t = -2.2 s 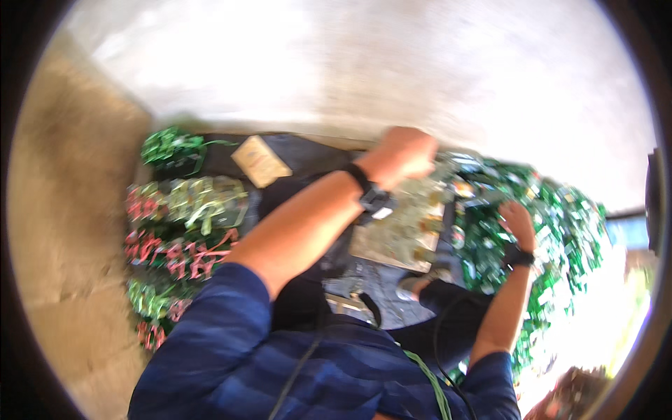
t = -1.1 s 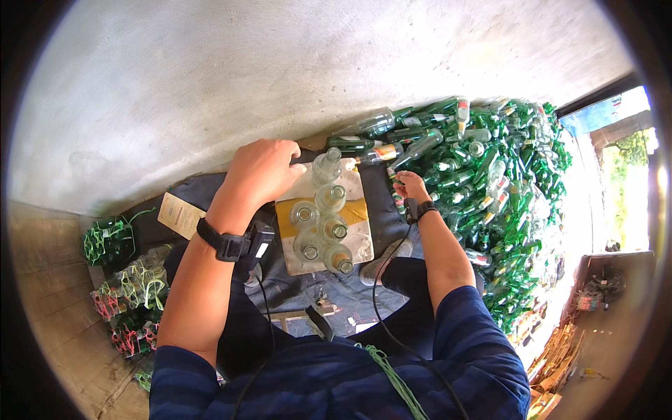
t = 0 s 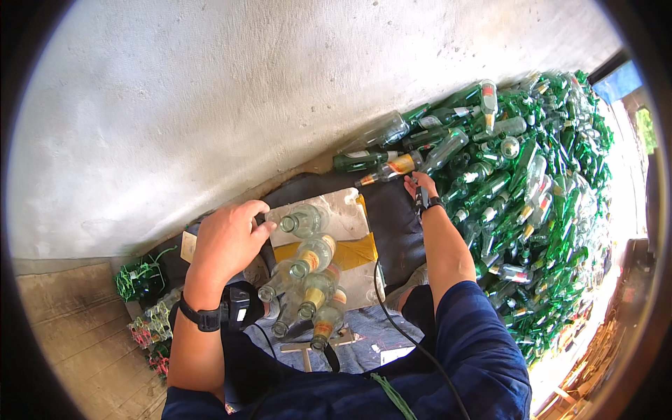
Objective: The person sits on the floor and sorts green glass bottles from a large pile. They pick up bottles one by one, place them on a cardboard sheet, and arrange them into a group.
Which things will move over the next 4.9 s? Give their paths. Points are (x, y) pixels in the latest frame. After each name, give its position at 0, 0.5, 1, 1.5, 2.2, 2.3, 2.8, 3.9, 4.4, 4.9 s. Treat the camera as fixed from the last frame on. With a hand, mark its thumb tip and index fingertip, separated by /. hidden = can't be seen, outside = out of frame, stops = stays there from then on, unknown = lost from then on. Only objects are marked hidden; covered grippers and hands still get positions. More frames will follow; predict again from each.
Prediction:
clear glass bottle: (443, 152) (442, 151) (463, 132) (287, 231) (231, 204) (235, 206) (256, 207) (307, 220) stops
left hand: (270, 226)/(262, 213) (269, 227)/(261, 213) (272, 199)/(270, 194) (270, 251)/(280, 234) (231, 186)/(220, 170) (235, 188)/(223, 171) (253, 202)/(241, 187) (294, 217)/(288, 204) (300, 226)/(292, 216) (295, 206)/(294, 203)
right hand: (414, 170)/(413, 172) (418, 156)/(412, 166) (444, 139)/(441, 147) (321, 252)/(325, 255) (412, 153)/(402, 157) (410, 153)/(401, 158) (401, 162)/(398, 169) (396, 162)/(397, 172) (392, 165)/(392, 171) (417, 154)/(417, 159)

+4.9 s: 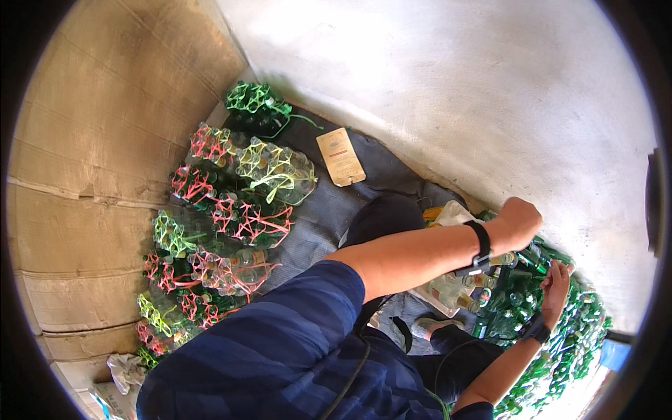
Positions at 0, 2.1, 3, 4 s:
left hand: (523, 230)/(521, 228) (362, 187)/(361, 184) (524, 147)/(521, 153) (500, 197)/(497, 196)
right hand: (555, 261)/(552, 263) (542, 267)/(540, 266) (545, 272)/(543, 279) (523, 286)/(523, 284)

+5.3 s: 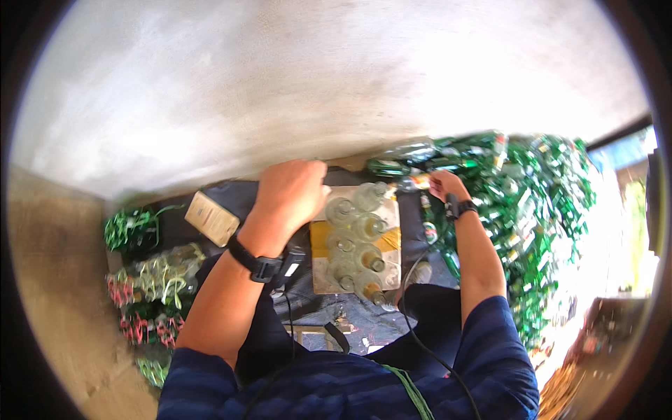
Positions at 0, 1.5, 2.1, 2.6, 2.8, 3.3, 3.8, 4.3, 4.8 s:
clear glass bottle: (410, 151) (410, 155) (464, 138) (449, 154) (431, 146) (431, 144) (448, 195) (417, 168) (450, 159)
left hand: (328, 189)/(318, 182) (315, 185)/(305, 176) (338, 157)/(326, 157) (463, 206)/(440, 146) (449, 199)/(417, 132) (455, 215)/(434, 140) (445, 212)/(462, 183) (426, 192)/(444, 176) (426, 181)/(441, 159)
right hand: (434, 175)/(436, 179) (429, 142)/(428, 154) (495, 144)/(488, 144) (513, 199)/(492, 171) (488, 208)/(469, 176) (460, 220)/(452, 178) (466, 201)/(463, 185) (498, 224)/(474, 181) (527, 211)/(506, 177)

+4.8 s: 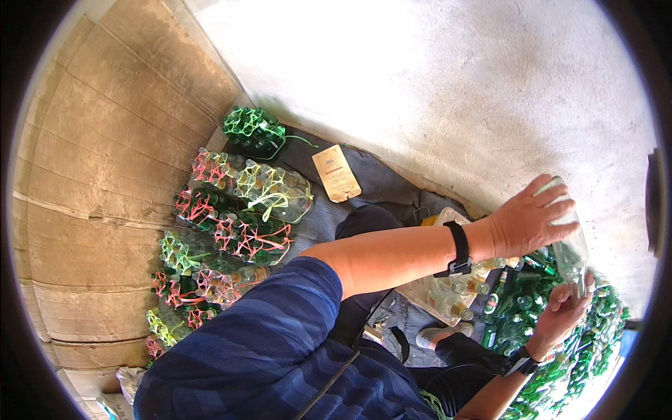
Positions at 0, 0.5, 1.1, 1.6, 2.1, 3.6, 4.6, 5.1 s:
clear glass bottle: (565, 237) (552, 270) (514, 289) (491, 293) (482, 301) (476, 305) stops
left hand: (557, 237)/(571, 228) (534, 215)/(537, 212) (503, 218)/(500, 216) (498, 217)/(498, 212) (496, 217)/(496, 212) (491, 225)/(493, 223) (487, 224)/(487, 224) (488, 224)/(487, 223)
right hand: (590, 299)/(586, 271) (571, 286)/(573, 277) (527, 290)/(530, 283) (495, 296)/(499, 284) (480, 310)/(483, 295) (480, 320)/(483, 303) (494, 319)/(494, 296) (513, 303)/(517, 288)

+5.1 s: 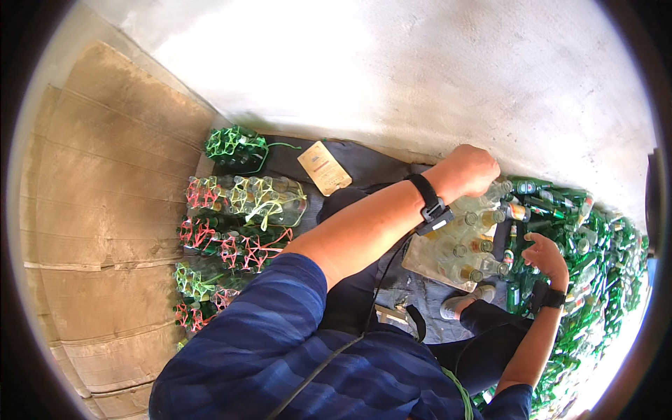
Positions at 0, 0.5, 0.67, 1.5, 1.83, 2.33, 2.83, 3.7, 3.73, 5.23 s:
left hand: (479, 181)/(478, 181) (480, 177)/(479, 177) (480, 176)/(479, 175) (481, 178)/(480, 177) (479, 179)/(479, 171) (473, 176)/(475, 168) (468, 178)/(470, 169) (467, 173)/(469, 166) (467, 172)/(469, 166) (463, 175)/(464, 171)
right hand: (526, 256)/(527, 239) (530, 251)/(530, 238) (529, 250)/(529, 237) (523, 233)/(523, 233) (518, 235)/(518, 236) (506, 225)/(505, 225) (491, 209)/(490, 207) (486, 201)/(488, 201) (486, 201)/(488, 201) (502, 194)/(503, 193)

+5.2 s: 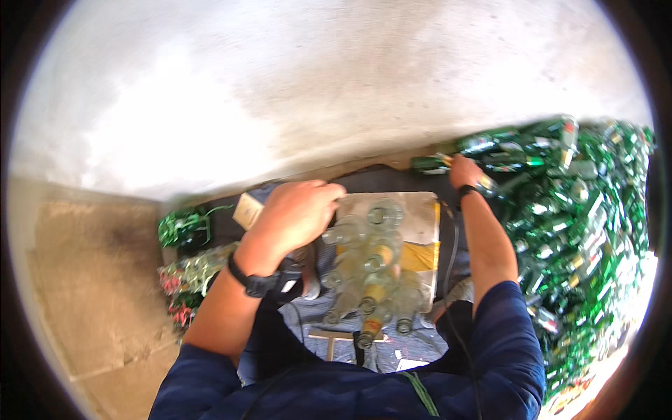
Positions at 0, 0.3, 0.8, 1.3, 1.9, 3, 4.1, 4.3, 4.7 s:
clear bottle with orange label: (475, 178) (471, 167) (517, 190) (484, 273) (426, 265) (417, 266) (418, 260) stops
left hand: (334, 206)/(338, 198) (337, 201)/(338, 194) (346, 189)/(350, 182) (331, 190)/(336, 182) (331, 189)/(334, 175) (329, 196)/(332, 182) (329, 204)/(333, 186) stops
right hand: (457, 166)/(458, 163) (463, 166)/(467, 161) (519, 171)/(533, 166) (497, 242)/(511, 240) (422, 256)/(438, 238) (404, 268)/(419, 245) (437, 277)/(434, 241) (475, 260)/(477, 232) (543, 256)/(542, 259)

